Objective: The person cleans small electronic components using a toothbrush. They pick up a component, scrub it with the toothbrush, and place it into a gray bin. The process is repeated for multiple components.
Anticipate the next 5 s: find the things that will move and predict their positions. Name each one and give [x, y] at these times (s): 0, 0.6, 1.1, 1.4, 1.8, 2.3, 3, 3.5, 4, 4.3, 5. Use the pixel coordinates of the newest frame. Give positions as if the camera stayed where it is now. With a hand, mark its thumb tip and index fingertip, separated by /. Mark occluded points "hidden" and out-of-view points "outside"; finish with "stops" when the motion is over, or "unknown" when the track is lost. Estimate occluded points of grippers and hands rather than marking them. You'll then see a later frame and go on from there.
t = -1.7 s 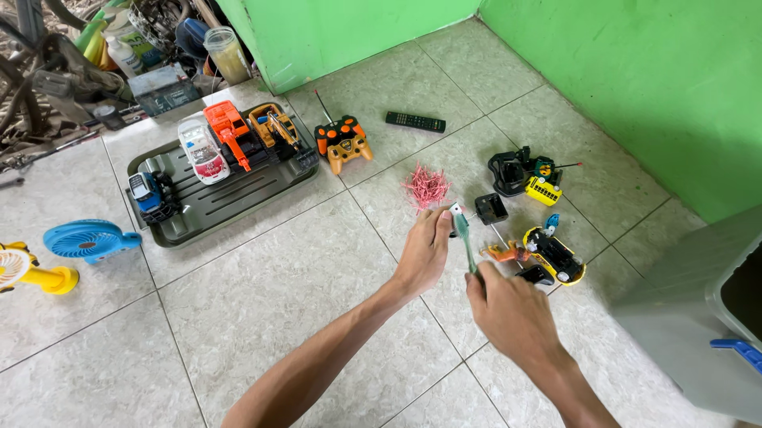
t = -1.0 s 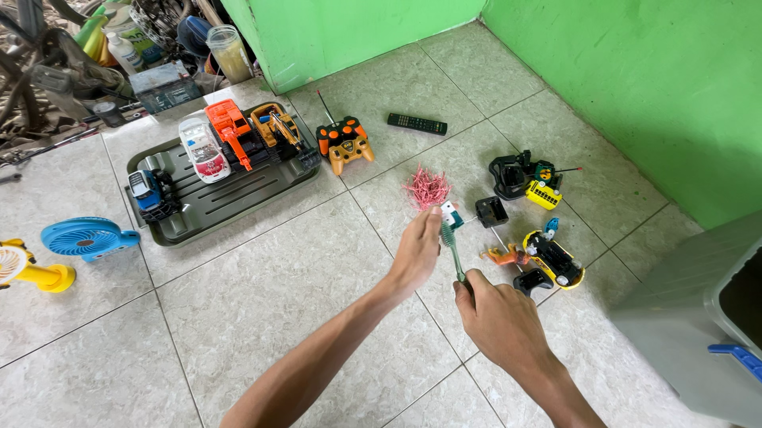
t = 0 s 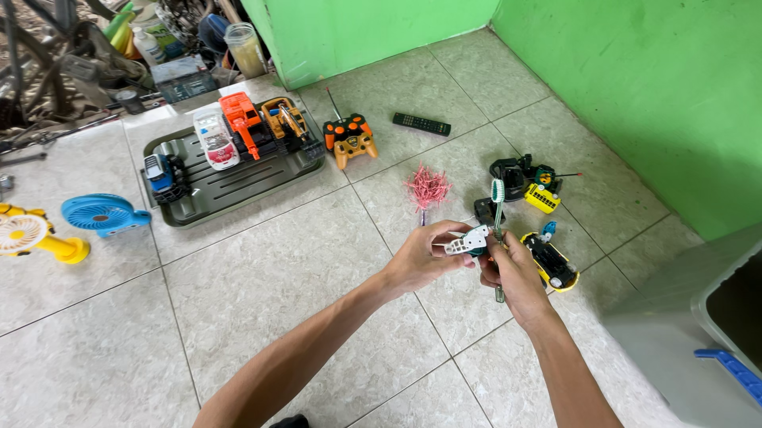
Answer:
green toothbrush: [498, 238] [460, 244] [441, 250] [434, 248] [438, 242] [435, 237] [408, 231] [403, 226] [393, 230] [362, 225] [344, 204]
small white and teal toy component: [469, 243] [435, 220] [418, 218] [411, 219] [411, 213] [398, 207] [376, 220] [385, 225] [367, 219] [345, 216] [313, 211]
left hand: [470, 260]/[474, 232] [432, 234]/[433, 211] [424, 230]/[424, 206] [418, 229]/[417, 207] [409, 228]/[409, 203] [388, 202]/[399, 198] [374, 197]/[388, 212] [385, 201]/[397, 215] [365, 193]/[376, 208] [339, 192]/[349, 208] [303, 185]/[316, 204]
right hand: [491, 239]/[484, 248] [455, 257]/[458, 266] [443, 259]/[442, 265] [434, 257]/[434, 267] [431, 252]/[431, 262] [427, 246]/[429, 252] [407, 243]/[413, 242] [402, 235]/[411, 238] [388, 240]/[399, 239] [358, 235]/[369, 233] [339, 213]/[352, 216]

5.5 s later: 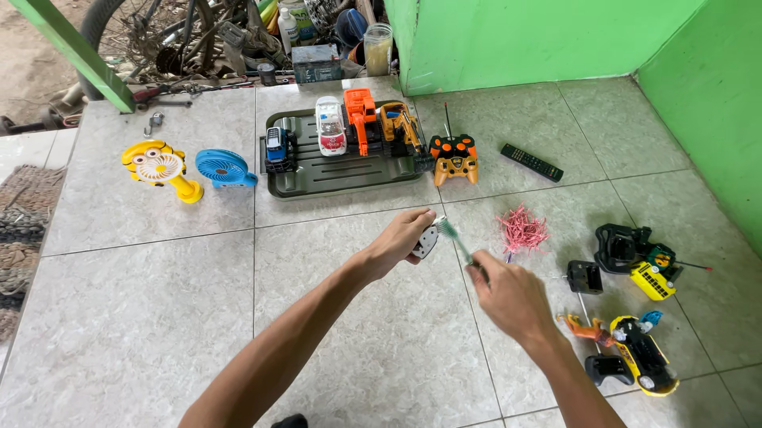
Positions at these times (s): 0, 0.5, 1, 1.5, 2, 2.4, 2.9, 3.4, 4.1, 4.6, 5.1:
green toothbrush: [470, 262] [480, 247] [454, 237] [437, 250] [426, 260] [420, 264] [430, 247] [399, 253] [375, 251] [346, 270] [344, 246]
small white and teal toy component: [425, 239] [433, 227] [418, 217] [414, 218] [405, 221] [397, 219] [378, 225] [367, 227] [354, 217] [326, 217] [319, 212]
left hand: [432, 213]/[437, 232] [432, 211]/[434, 223] [428, 217]/[416, 221] [418, 225]/[417, 205] [406, 231]/[409, 206] [396, 226]/[405, 212] [369, 217]/[382, 220] [358, 220]/[366, 221] [341, 222]/[353, 202] [310, 223]/[327, 202] [309, 218]/[314, 198]
right hand: [470, 272]/[474, 273] [480, 257]/[482, 252] [450, 245]/[457, 245] [434, 259]/[439, 264] [424, 270]/[428, 278] [417, 269]/[426, 270] [425, 258]/[434, 260] [396, 261]/[405, 263] [370, 260]/[373, 269] [343, 275]/[349, 283] [340, 256]/[348, 254]

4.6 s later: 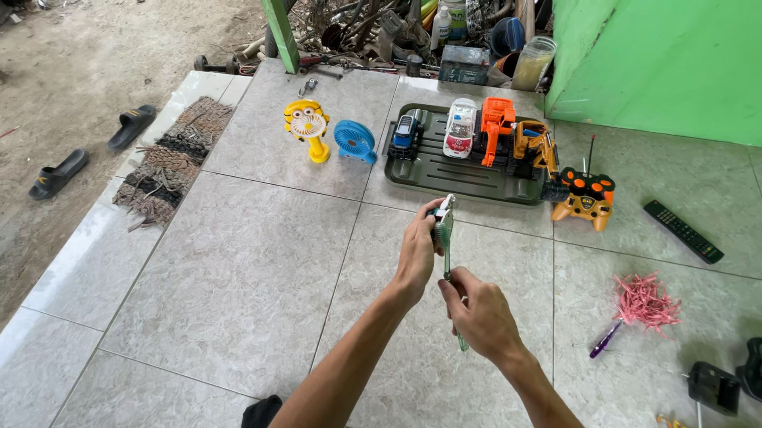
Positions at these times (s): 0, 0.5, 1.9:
green toothbrush: [448, 275] [454, 251] [537, 300]
small white and teal toy component: [443, 218] [438, 210] [497, 273]
left hand: [428, 219]/[447, 204] [429, 214]/[436, 196] [499, 272]/[495, 267]
right hand: [445, 279]/[446, 287] [448, 259]/[455, 260] [534, 306]/[541, 307]

